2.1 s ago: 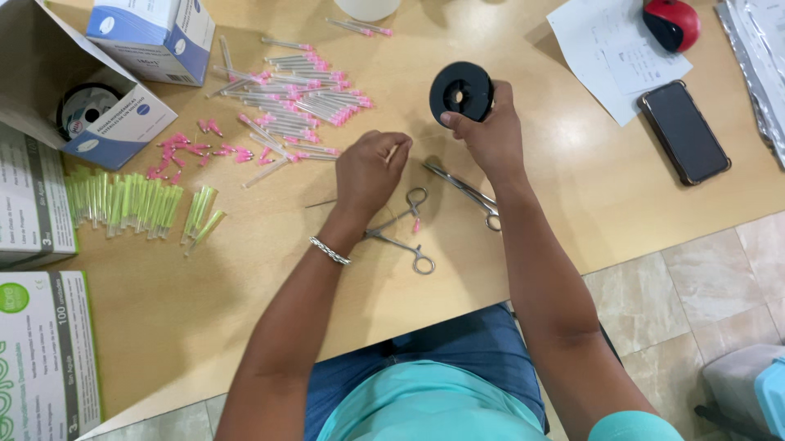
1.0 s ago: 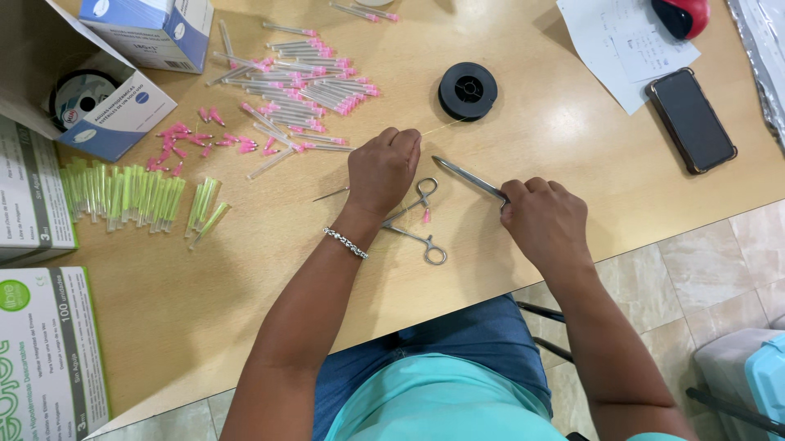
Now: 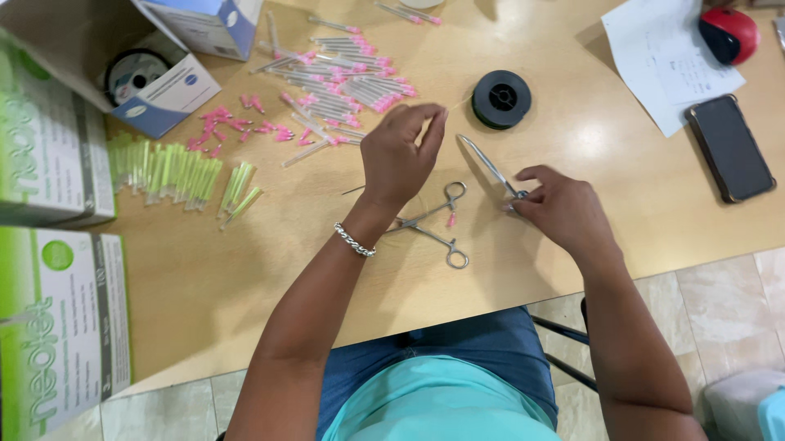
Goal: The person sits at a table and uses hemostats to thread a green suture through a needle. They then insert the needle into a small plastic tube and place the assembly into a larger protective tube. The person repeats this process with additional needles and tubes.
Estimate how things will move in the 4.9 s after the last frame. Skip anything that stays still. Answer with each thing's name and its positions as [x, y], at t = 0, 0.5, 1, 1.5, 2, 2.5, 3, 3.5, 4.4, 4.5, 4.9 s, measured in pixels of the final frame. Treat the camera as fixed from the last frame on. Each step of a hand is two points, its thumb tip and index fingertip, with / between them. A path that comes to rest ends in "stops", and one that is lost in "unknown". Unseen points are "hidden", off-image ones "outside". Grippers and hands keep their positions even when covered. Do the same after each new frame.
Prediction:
steel scissors: [497, 174] [486, 174] [469, 175] stops
needle with pink hub: [355, 190] [355, 190] [355, 190] [344, 165] [330, 134] [336, 137] stops
length of green suture thread: [449, 108] [425, 167] [533, 142] [467, 162] [399, 183] [395, 184] [383, 165] [382, 164] [375, 168] [374, 168] [391, 236]
left hand: [445, 114]/[442, 114] [412, 156]/[416, 154] [347, 173]/[342, 168] [362, 163]/[366, 147] [313, 126]/[316, 124] [330, 132]/[324, 123] [339, 133]/[330, 130] [336, 135]/[331, 132] [323, 131]/[316, 127] [339, 134]/[330, 126] [328, 132]/[311, 119]
right hand: [515, 208]/[520, 183] [440, 170]/[440, 157] [565, 70]/[566, 73] [464, 103]/[462, 98] [402, 151]/[406, 148] [394, 155]/[395, 153] [394, 161]/[392, 161] [393, 163]/[390, 161] [381, 166]/[388, 162] [380, 168]/[394, 155] [383, 167]/[397, 154]

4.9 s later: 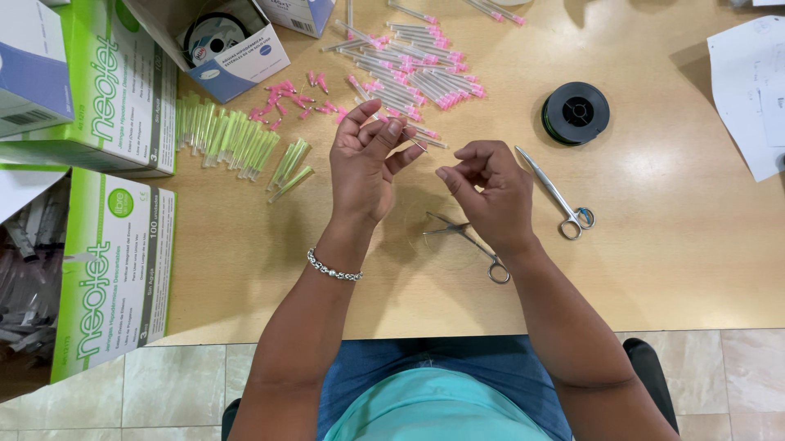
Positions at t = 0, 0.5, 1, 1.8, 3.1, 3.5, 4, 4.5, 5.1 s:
needle with pink hub: [401, 130] [460, 185] [442, 170] [448, 181] [449, 188] [449, 188] [451, 189] [388, 139] [362, 121]
length of green suture thread: [439, 239] [435, 228] [488, 130] [481, 140] [544, 102] [540, 115] [504, 135] [431, 107] [339, 73]
left hand: [394, 123]/[378, 107] [466, 188]/[461, 173] [446, 168]/[442, 151] [454, 174]/[451, 161] [456, 179]/[453, 164] [457, 178]/[454, 164] [457, 180]/[454, 166] [383, 118]/[378, 109] [347, 106]/[342, 103]
right hand: [445, 167]/[463, 155] [460, 152]/[460, 151] [595, 117]/[636, 82] [557, 99]/[580, 89] [499, 127]/[540, 114] [476, 141]/[516, 129] [467, 147]/[500, 133] [473, 189]/[473, 173] [512, 237]/[506, 239]

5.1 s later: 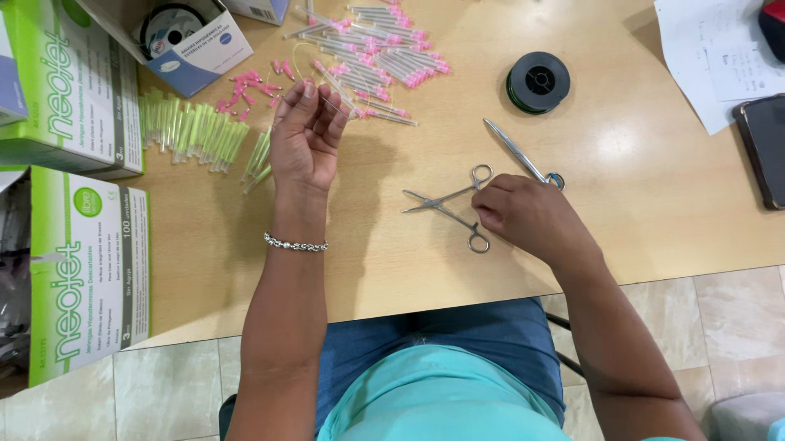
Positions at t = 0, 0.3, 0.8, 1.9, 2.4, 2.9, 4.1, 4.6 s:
steel hemostat: [449, 206] [449, 206] [449, 206] [443, 217] [412, 165] [399, 139] [403, 143] [401, 147]
needle with pink hub: [329, 102] [366, 117] hidden [384, 111] [380, 93] [393, 92] [396, 94] [396, 97]
length of green suture thread: [302, 55] [300, 106] [299, 125] [302, 123] [296, 121] stops
left hand: [313, 87]/[308, 85] [353, 100]/[347, 94] [382, 112]/[377, 105] [368, 107]/[362, 107] [353, 98]/[349, 99] [366, 99]/[359, 99] [373, 103]/[374, 107] [370, 108]/[377, 108]
right hand: [486, 206]/[481, 209] [484, 202]/[484, 202] [368, 141]/[381, 140] [473, 235]/[469, 212] [388, 204]/[396, 195] [378, 179]/[390, 178] [385, 181]/[402, 184] [384, 180]/[400, 190]

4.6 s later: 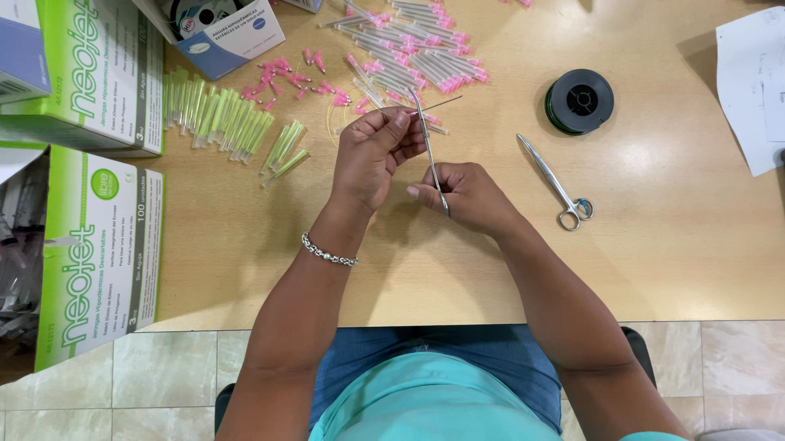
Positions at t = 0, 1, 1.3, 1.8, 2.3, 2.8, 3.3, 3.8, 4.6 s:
steel hemostat: [430, 154] [437, 162] [439, 175] [439, 228] stops
needle with pink hub: [435, 105] [437, 113] [435, 106] [426, 90] [463, 120] [572, 102] [669, 87] [672, 90] hidden
length of green suture thread: [329, 118] [323, 116] [320, 117] [323, 117] [324, 113] [335, 118] [529, 105] hidden hidden
left hand: [406, 114]/[414, 114] [414, 120]/[420, 120] [415, 112]/[421, 113] [402, 107]/[411, 107] [436, 133]/[442, 136] [434, 130]/[436, 130] unknown
right hand: [411, 189]/[426, 200] [418, 206]/[433, 216] [418, 233]/[427, 201] [467, 273]/[453, 202] [449, 138]/[452, 132] [552, 106]/[549, 110] [642, 96]/[646, 106] [663, 107]/[655, 107] [469, 129]/[475, 140]

